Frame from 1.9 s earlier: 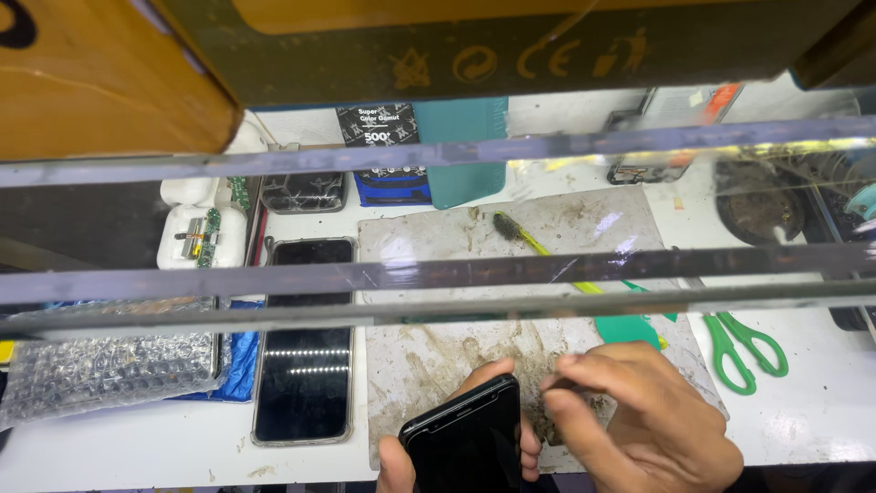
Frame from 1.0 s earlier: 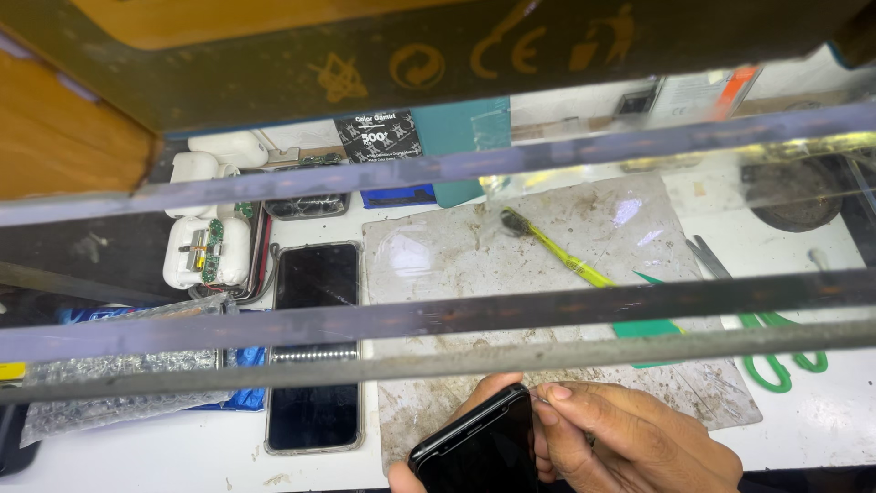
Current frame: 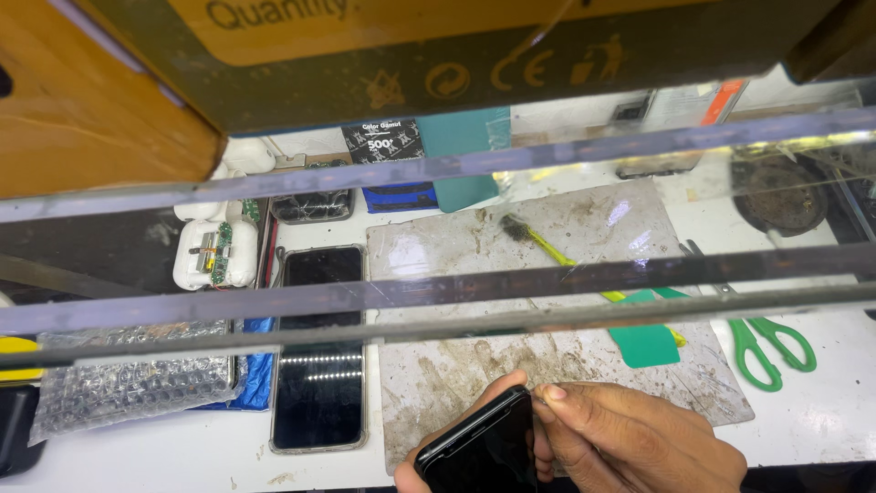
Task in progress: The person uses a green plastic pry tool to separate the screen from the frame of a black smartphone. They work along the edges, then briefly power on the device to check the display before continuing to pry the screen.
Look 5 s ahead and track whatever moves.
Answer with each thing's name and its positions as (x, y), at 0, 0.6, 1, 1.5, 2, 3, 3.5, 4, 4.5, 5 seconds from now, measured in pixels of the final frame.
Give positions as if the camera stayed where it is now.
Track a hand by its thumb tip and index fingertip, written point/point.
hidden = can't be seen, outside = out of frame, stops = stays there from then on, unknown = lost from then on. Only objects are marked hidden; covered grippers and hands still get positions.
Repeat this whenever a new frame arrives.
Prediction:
black smartphone: (482, 452) (480, 451) (478, 451) (476, 452) (476, 452) (472, 448) (470, 450) (466, 456) (463, 459) (472, 461)
metal razor blade: (538, 397) (542, 393) (545, 391) (543, 392) (543, 392) (557, 408) (548, 407) (539, 414) (537, 417) (535, 422)
left hand: (392, 445)/(515, 386) (383, 458)/(512, 380) (385, 441)/(508, 379) (379, 450)/(506, 379) (377, 448)/(507, 380) (374, 442)/(498, 374) (361, 437)/(483, 378) (359, 436)/(482, 395) (355, 431)/(475, 400) (366, 431)/(481, 398)
right hand: (542, 410)/(553, 381) (549, 411)/(555, 375) (549, 397)/(560, 365) (548, 400)/(557, 366) (544, 400)/(561, 367) (554, 407)/(565, 373) (545, 415)/(555, 385) (542, 409)/(560, 403) (540, 418)/(561, 412) (534, 438)/(536, 408)

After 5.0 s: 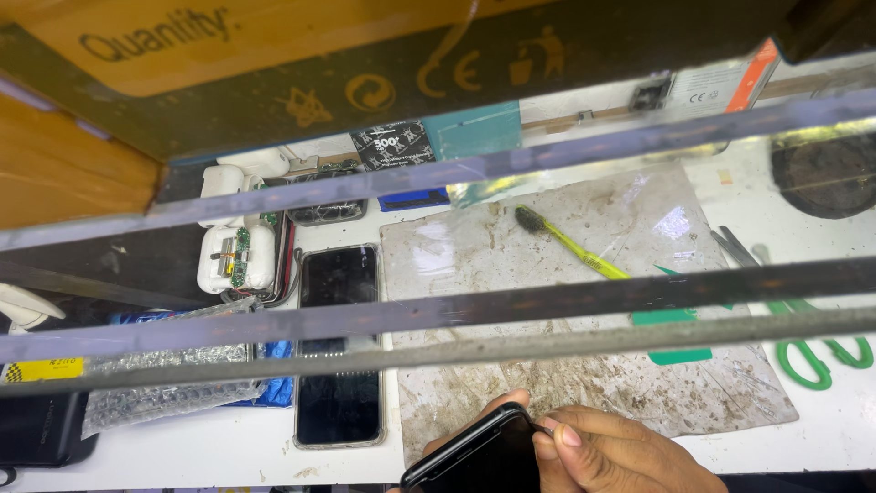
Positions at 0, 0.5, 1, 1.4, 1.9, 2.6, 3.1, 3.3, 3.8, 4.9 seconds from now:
black smartphone: (485, 460) (482, 460) (483, 462) (483, 462) (479, 463) (501, 460) (515, 463) (520, 463) (519, 471) (537, 466)
metal razor blade: (542, 427) (534, 422) (536, 423) (537, 419) (586, 364) (595, 355) stops
green plastic pry card: (672, 337) (672, 337) (672, 337) (672, 337) (672, 337) (717, 329) (613, 466) (610, 420) (559, 463) outside
left hand: (379, 430)/(494, 396) (392, 431)/(507, 392) (404, 438)/(513, 392) (423, 448)/(522, 396) (370, 469)/(511, 382) (401, 453)/(539, 381) (413, 460)/(555, 385) (420, 463)/(558, 386) (429, 484)/(558, 380) (498, 464)/(576, 391)
right hand: (545, 440)/(545, 411) (565, 462)/(552, 437) (551, 449)/(543, 425) (553, 426)/(564, 418) (592, 372)/(594, 347) (736, 306)/(750, 304) (622, 420)/(622, 394) (623, 396)/(621, 373) (566, 409)/(579, 386) (579, 437)/(570, 412)

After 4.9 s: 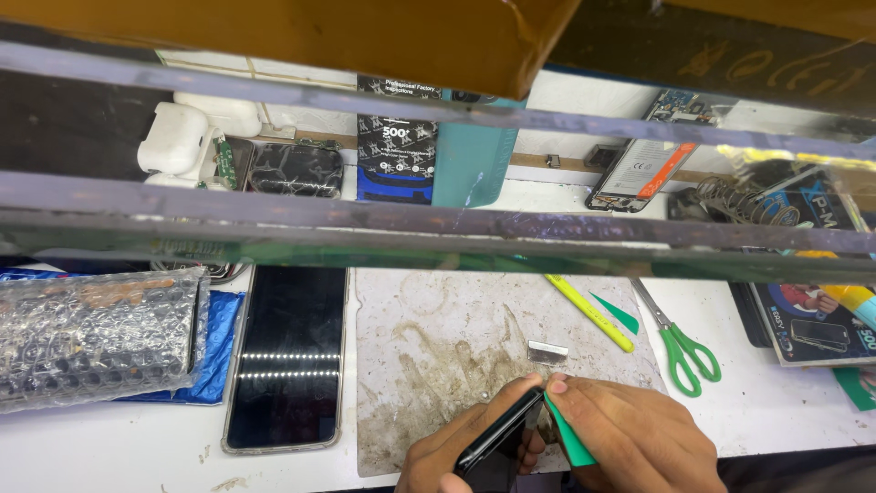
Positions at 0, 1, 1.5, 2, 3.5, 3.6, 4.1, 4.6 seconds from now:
black smartphone: (498, 445) (475, 445) (470, 440) (465, 441) (484, 441) stops
green plastic pry card: (568, 430) (569, 400) (568, 405) (577, 420) (553, 430) stops
left hand: (477, 434)/(527, 383) (388, 424)/(508, 371) (382, 431)/(494, 373) (375, 439)/(493, 370) (445, 442)/(513, 381) (457, 437)/(513, 378) (478, 432)/(518, 377) (495, 428)/(520, 376)
right hand: (546, 412)/(554, 382) (566, 376)/(588, 363) (541, 424)/(554, 392) (556, 408)/(551, 402) (525, 402)/(546, 382) stops

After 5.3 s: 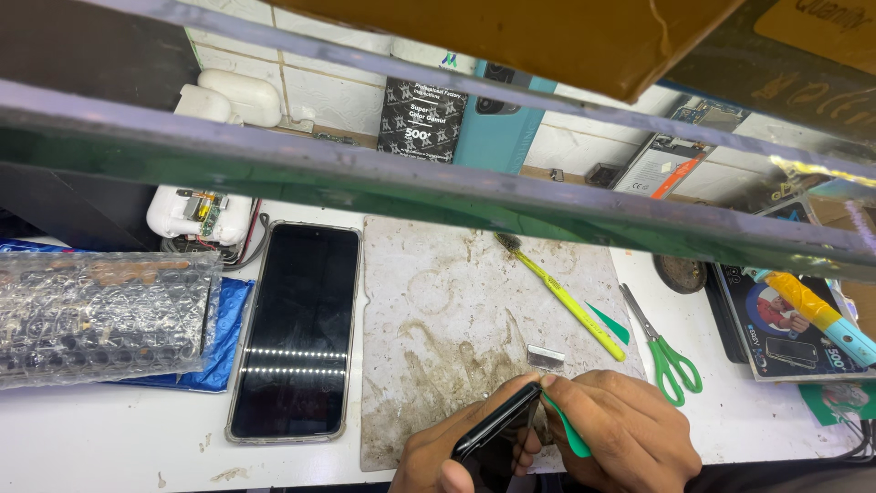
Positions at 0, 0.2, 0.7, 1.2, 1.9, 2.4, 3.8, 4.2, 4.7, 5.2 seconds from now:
black smartphone: (497, 441) (502, 439) (499, 436) (505, 433) (500, 435) (490, 444) (556, 362) (550, 338) (535, 327) (538, 325)
metal razor blade: (545, 357) (545, 357) (545, 357) (545, 357) (545, 357) (545, 357) hidden (613, 329) (586, 328) (587, 328)
green plastic pry card: (567, 426) (574, 416) (580, 405) (576, 401) (584, 392) (581, 348) hidden (575, 308) stops
left hand: (444, 441)/(528, 378) (447, 445)/(525, 376) (438, 421)/(523, 384) (453, 431)/(528, 377) (430, 403)/(531, 396) (415, 415)/(522, 390) (603, 354)/(551, 272) (576, 328)/(563, 292) (564, 324)/(545, 292) (569, 326)/(549, 294)
right hand: (543, 397)/(556, 374) (544, 395)/(558, 374) (543, 382)/(561, 368) (540, 375)/(559, 363) (551, 377)/(563, 363) (555, 339)/(568, 329) (620, 344)/(631, 316) (611, 343)/(635, 320) (599, 332)/(620, 318) (587, 332)/(611, 320)

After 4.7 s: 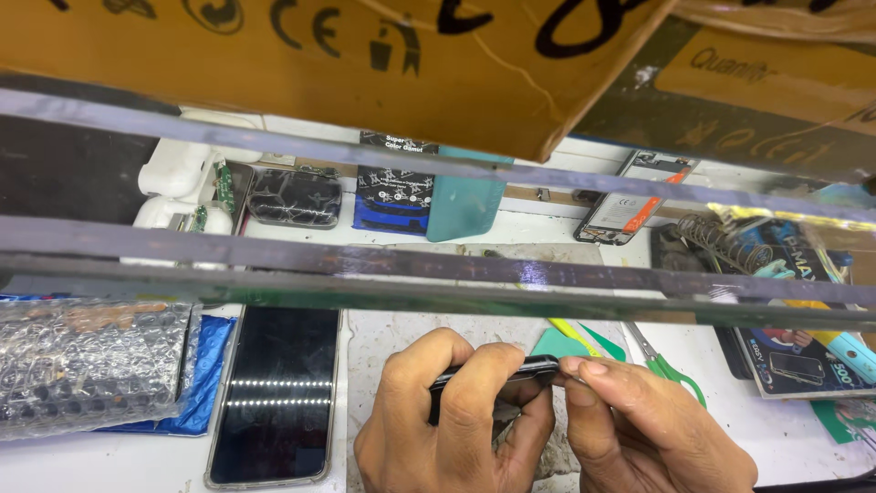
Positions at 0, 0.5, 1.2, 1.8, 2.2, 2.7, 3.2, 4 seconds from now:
left hand: (537, 374)/(506, 352) (541, 379)/(507, 356) (536, 366)/(499, 370) (537, 368)/(499, 358) (521, 361)/(491, 355) (521, 366)/(489, 365) (539, 365)/(494, 364) (550, 368)/(499, 357)
right hand: (577, 380)/(597, 366) (564, 381)/(585, 370) (562, 393)/(584, 383) (572, 390)/(599, 383) (553, 385)/(575, 378) (555, 389)/(578, 381) (570, 390)/(593, 376) (574, 385)/(605, 369)

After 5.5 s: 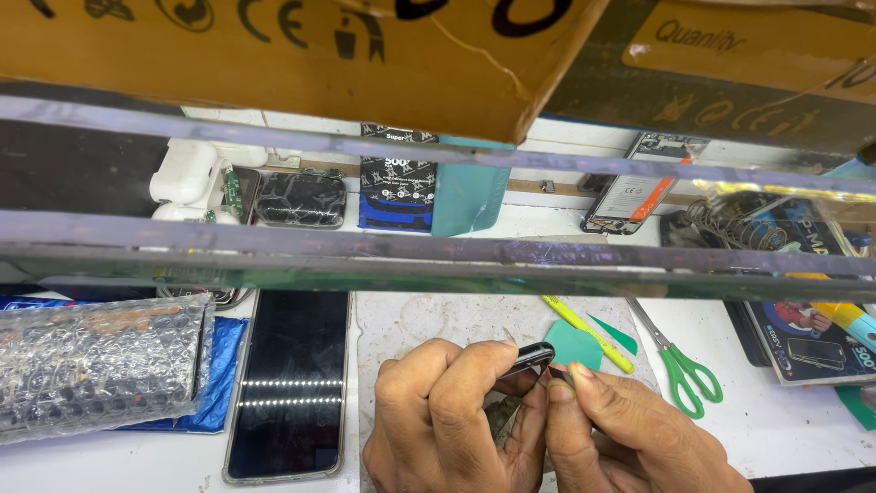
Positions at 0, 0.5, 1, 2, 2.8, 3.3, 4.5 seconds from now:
black smartphone: (513, 377) (511, 379) (509, 378) (510, 386) (509, 383) (508, 382) (510, 398)
metal razor blade: (557, 371) (550, 375) (542, 380) (612, 367) (559, 368) (554, 374) (597, 362)
left hand: (539, 359)/(496, 347) (536, 363)/(496, 347) (532, 361)/(493, 347) (541, 375)/(492, 355) (537, 367)/(493, 354) (542, 370)/(494, 350) (548, 379)/(492, 362)
right hand: (569, 377)/(565, 371) (560, 381)/(562, 374) (549, 380)/(562, 374) (599, 365)/(638, 321) (559, 386)/(584, 374) (559, 381)/(572, 375) (594, 371)/(648, 334)

